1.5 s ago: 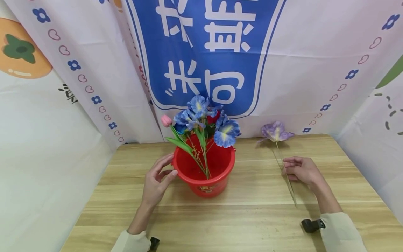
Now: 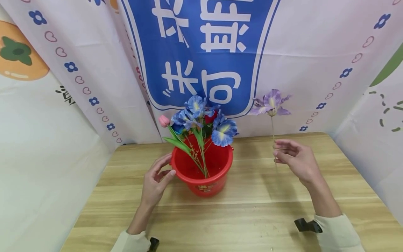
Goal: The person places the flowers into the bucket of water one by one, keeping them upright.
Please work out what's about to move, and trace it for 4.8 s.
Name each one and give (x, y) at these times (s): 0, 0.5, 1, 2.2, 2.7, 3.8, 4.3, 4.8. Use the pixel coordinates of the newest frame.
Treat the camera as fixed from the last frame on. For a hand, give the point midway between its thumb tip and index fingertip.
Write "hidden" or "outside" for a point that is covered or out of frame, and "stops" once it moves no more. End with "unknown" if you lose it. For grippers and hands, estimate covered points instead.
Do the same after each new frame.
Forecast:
purple artificial iris flower: (271, 104) (254, 93) (233, 81) (206, 98) (202, 103) (211, 101) stops
right hand: (269, 147) (252, 139) (230, 129) (202, 136) (202, 139) (215, 142) (231, 145) (248, 149)

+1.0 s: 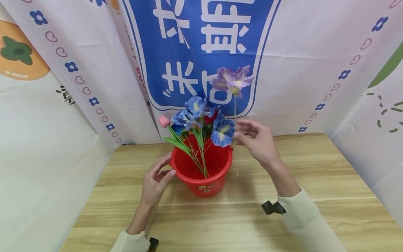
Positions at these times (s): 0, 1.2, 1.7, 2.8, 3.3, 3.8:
purple artificial iris flower: (233, 82) (206, 99) (202, 103) (211, 101) stops
right hand: (230, 129) (202, 136) (202, 140) (215, 142) (231, 145) (247, 150)

